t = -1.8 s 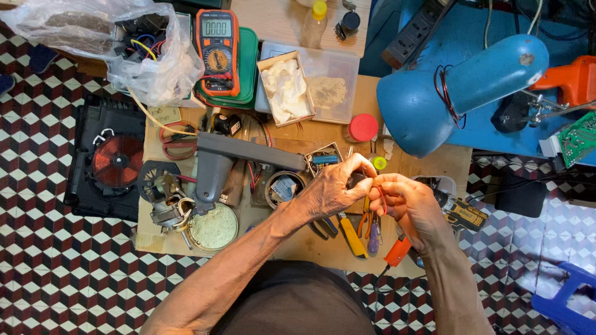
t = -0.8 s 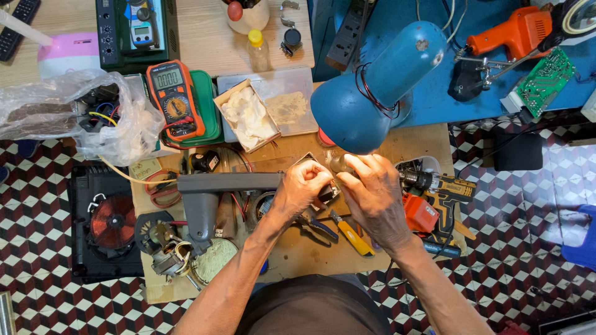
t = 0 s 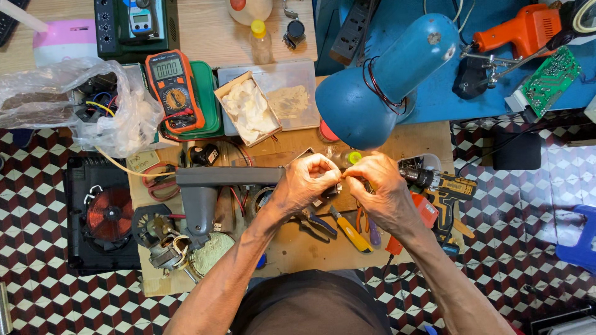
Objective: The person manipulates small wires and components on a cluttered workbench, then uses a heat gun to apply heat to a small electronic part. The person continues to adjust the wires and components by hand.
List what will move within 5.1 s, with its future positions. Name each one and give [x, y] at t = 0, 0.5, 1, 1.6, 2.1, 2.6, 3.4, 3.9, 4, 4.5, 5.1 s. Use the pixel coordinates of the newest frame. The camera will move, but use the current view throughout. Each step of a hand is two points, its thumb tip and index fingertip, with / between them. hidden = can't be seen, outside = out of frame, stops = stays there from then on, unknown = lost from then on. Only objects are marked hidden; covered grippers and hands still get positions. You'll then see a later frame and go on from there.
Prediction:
small black switch with red wire: [331, 190] [331, 191] [334, 189] [331, 186] [331, 186] [332, 185] [334, 176] stops
left hand: [337, 173]/[337, 174] [336, 172]/[339, 176] [338, 172]/[339, 174] [333, 169]/[334, 173] [336, 174]/[336, 173] [337, 175]/[335, 172] [344, 184]/[339, 165] [344, 190]/[336, 166] [344, 190]/[337, 166] [343, 192]/[336, 167] [330, 181]/[332, 166]
right hand: [350, 182]/[349, 174] [344, 181]/[350, 174] [353, 175]/[349, 178] [347, 180]/[348, 177] [349, 178]/[348, 175] [347, 180]/[348, 174] [355, 177]/[347, 172] [351, 183]/[349, 172] [352, 184]/[350, 173] [351, 184]/[350, 176] [361, 180]/[358, 166]

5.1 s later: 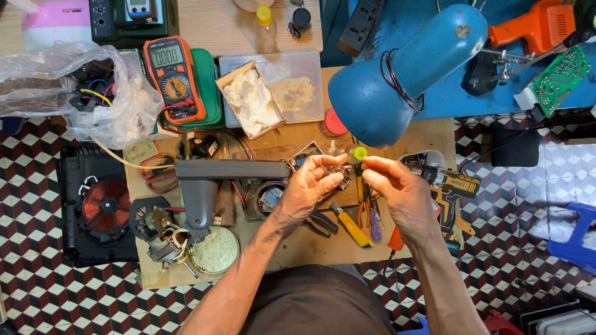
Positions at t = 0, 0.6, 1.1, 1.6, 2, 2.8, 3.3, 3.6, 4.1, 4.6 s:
left hand: [338, 176]/[339, 161] [323, 166]/[319, 148] [333, 173]/[336, 163] [336, 174]/[338, 165] [337, 179]/[324, 147] [335, 168]/[336, 163] stops
right hand: [369, 175]/[366, 161] [352, 174]/[351, 161] [350, 175]/[343, 167] [349, 175]/[341, 164] [350, 175]/[342, 163] [356, 171]/[343, 167] [353, 174]/[343, 164] [352, 174]/[343, 166] [351, 174]/[341, 167] [346, 175]/[344, 172]

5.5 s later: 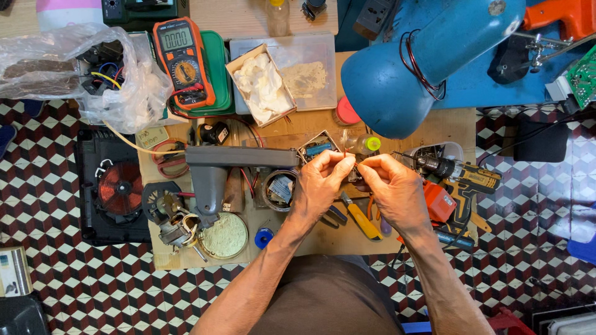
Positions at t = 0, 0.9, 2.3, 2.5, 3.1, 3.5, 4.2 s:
small black switch with red wire: [353, 173] [352, 174] [355, 174] [354, 174] [353, 175] [350, 172] [354, 197]
left hand: [349, 161]/[351, 159] [350, 161]/[350, 159] [350, 163]/[353, 158] [351, 162]/[352, 156] [347, 163]/[351, 159] [342, 160]/[351, 161] [346, 183]/[356, 182]
right hand: [362, 169]/[360, 166] [361, 174]/[362, 164] [366, 169]/[362, 163] [365, 168]/[361, 163] [363, 168]/[361, 164] [413, 169]/[402, 160] [432, 229]/[424, 230]

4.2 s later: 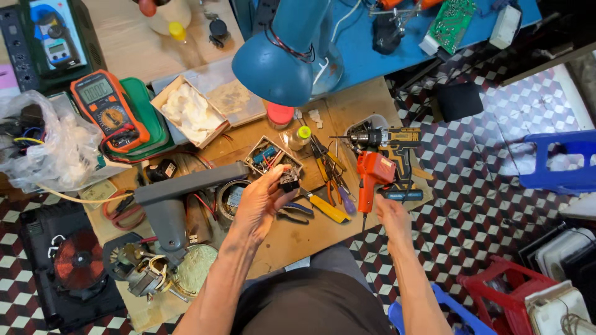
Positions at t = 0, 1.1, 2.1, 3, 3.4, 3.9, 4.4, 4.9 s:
small black switch with red wire: [289, 181] [244, 195] [223, 208] [211, 209] [206, 212] [219, 209] [194, 225] [235, 291]
orange soldering gun: [373, 174] [344, 174] [308, 177] [309, 174] [309, 174] [318, 179] [365, 191] [288, 238]
left hand: [276, 170]/[288, 169] [229, 193]/[240, 185] [208, 208]/[218, 201] [194, 209]/[203, 202] [191, 211]/[200, 205] [202, 209]/[210, 202] [177, 228]/[184, 220] [223, 292]/[230, 285]
right hand: [381, 197]/[378, 202] [329, 194]/[332, 194] [304, 197]/[310, 198] [305, 195]/[313, 201] [305, 195]/[312, 198] [311, 200]/[314, 201] [348, 208]/[349, 203] [291, 253]/[296, 249]

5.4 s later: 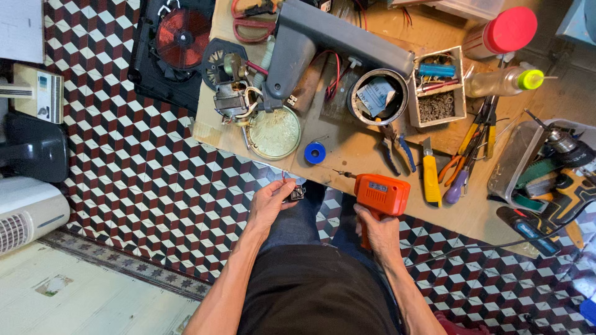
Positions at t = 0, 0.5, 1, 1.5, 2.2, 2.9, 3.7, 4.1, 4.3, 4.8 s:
small black switch with red wire: [296, 193] [294, 193] [295, 193] [297, 190] [299, 188] [303, 182] [307, 146] [301, 159] [295, 163] [293, 164]
left hand: [290, 184]/[296, 185] [288, 185]/[294, 183] [289, 184]/[294, 183] [291, 182]/[297, 181] [293, 180]/[298, 179] [297, 172]/[304, 172] [300, 136]/[306, 131] [294, 149]/[301, 147] [287, 152]/[295, 148] [285, 154]/[293, 149]
right hand: [357, 208]/[358, 211] [352, 206]/[353, 211] [352, 205]/[353, 205] [350, 204]/[352, 204] [349, 205]/[352, 205] [359, 206]/[360, 206] [360, 205]/[363, 204] [355, 200]/[356, 199] stops

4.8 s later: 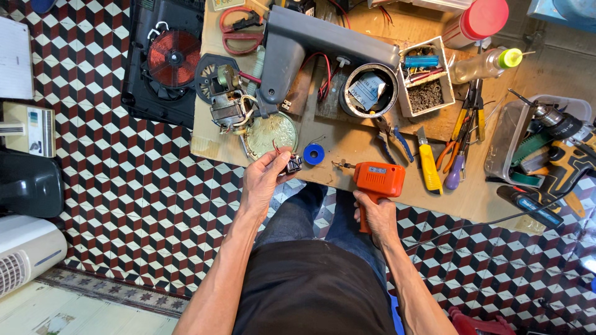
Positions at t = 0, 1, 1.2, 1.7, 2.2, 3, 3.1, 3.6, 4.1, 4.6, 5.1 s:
small black switch with red wire: [292, 165] [377, 121] [422, 97] [449, 70] [444, 69] [444, 71] [445, 71] [445, 71] [448, 70] [443, 75] [430, 77]
orange soldering gun: [378, 181] [497, 195] [553, 168] [573, 117] [566, 104] [560, 104] [559, 105] [559, 105] [565, 103] [559, 102] [543, 101]
left hand: [284, 156]/[291, 151] [374, 109]/[376, 103] [418, 84]/[418, 83] [453, 53]/[447, 61] [446, 51]/[436, 57] [446, 52]/[438, 59] [447, 50]/[440, 58] [447, 52]/[438, 59] [450, 52]/[439, 62] [446, 55]/[429, 62] [435, 59]/[414, 62]
right hand: [356, 193]/[358, 194] [449, 200]/[445, 193] [492, 174]/[491, 165] [513, 128]/[512, 120] [510, 117]/[508, 114] [507, 115]/[504, 115] [505, 117]/[502, 117] [505, 118]/[502, 118] [512, 116]/[508, 116] [509, 118]/[503, 119] [499, 116]/[494, 117]

